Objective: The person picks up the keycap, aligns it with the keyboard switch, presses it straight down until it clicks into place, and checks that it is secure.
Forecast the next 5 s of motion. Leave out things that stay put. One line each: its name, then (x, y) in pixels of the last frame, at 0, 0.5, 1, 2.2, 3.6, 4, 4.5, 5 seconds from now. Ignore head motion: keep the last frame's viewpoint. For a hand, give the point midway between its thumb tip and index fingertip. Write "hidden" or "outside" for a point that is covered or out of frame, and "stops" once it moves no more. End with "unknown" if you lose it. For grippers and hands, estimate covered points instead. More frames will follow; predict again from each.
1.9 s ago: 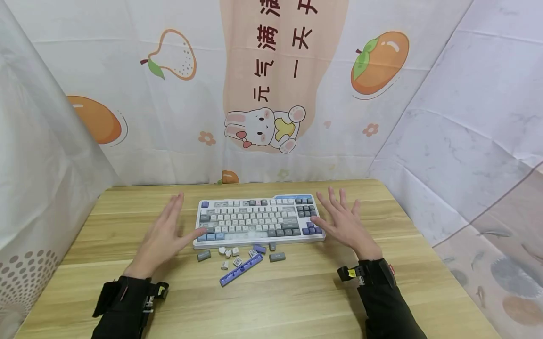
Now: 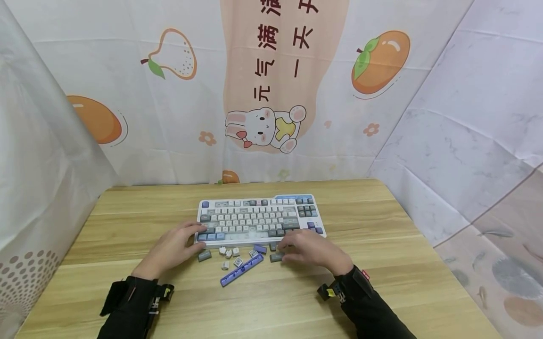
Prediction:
wide gray keycap: (277, 258) (277, 258) (277, 258) (290, 214) (290, 219) stops
right hand: (285, 259) (283, 263) (284, 262) (296, 217) (297, 222) (297, 221) (294, 225) (293, 231)

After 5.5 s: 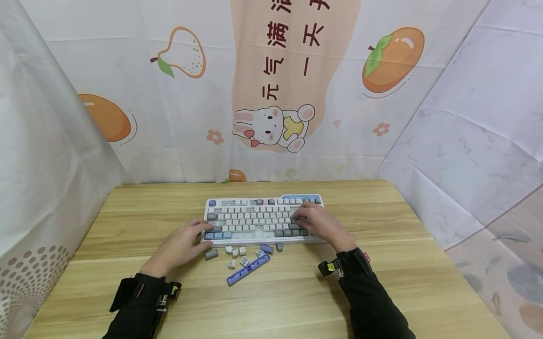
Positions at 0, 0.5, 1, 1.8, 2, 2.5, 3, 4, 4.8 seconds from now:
right hand: (300, 222) (301, 222) (301, 221) (301, 223) (301, 223) (301, 224) (300, 225) (281, 232) (270, 251)

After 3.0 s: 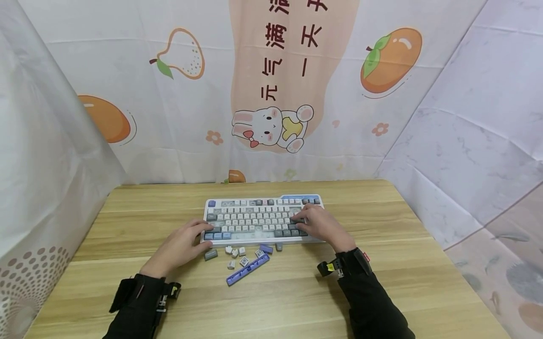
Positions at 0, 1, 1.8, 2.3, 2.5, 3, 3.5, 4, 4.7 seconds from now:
right hand: (299, 225) (281, 232) (269, 251) (270, 253) (270, 254) (270, 256) (271, 259) (271, 258) (266, 262)

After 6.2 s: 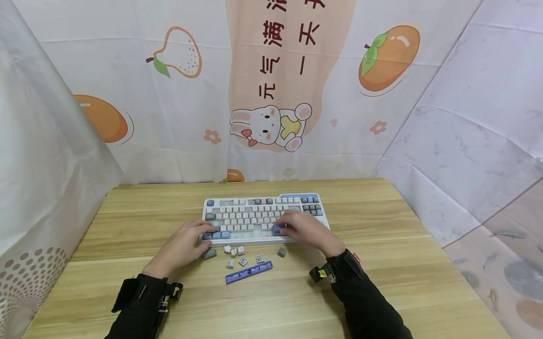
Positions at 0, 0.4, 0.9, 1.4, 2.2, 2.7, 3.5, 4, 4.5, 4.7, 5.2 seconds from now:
short purple keycap: (278, 229) (282, 220) (289, 211) (295, 206) stops
right hand: (283, 230) (287, 222) (294, 214) (300, 208) stops

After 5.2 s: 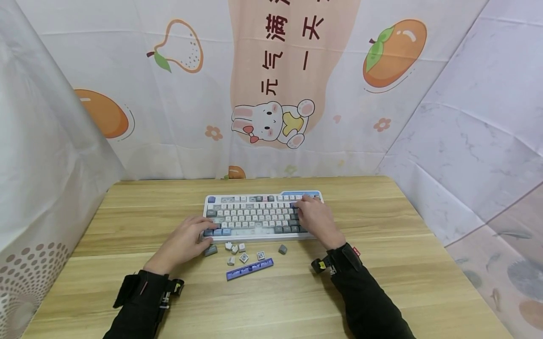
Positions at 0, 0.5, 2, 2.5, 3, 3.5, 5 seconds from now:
right hand: (301, 209) (301, 209) (299, 213) (299, 212) (296, 212) (276, 233) (272, 269)

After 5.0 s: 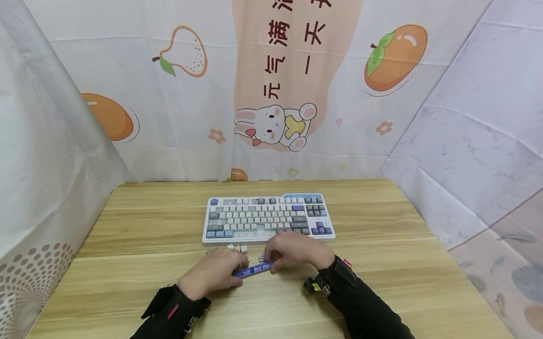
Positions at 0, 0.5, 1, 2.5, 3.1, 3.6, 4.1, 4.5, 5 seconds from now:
purple spacebar keycap: (253, 270) (253, 269) (253, 266) (256, 227) (255, 231) stops
left hand: (248, 281) (248, 278) (249, 274) (250, 232) stops
right hand: (273, 271) (273, 272) (273, 267) (274, 230) (274, 233) stops

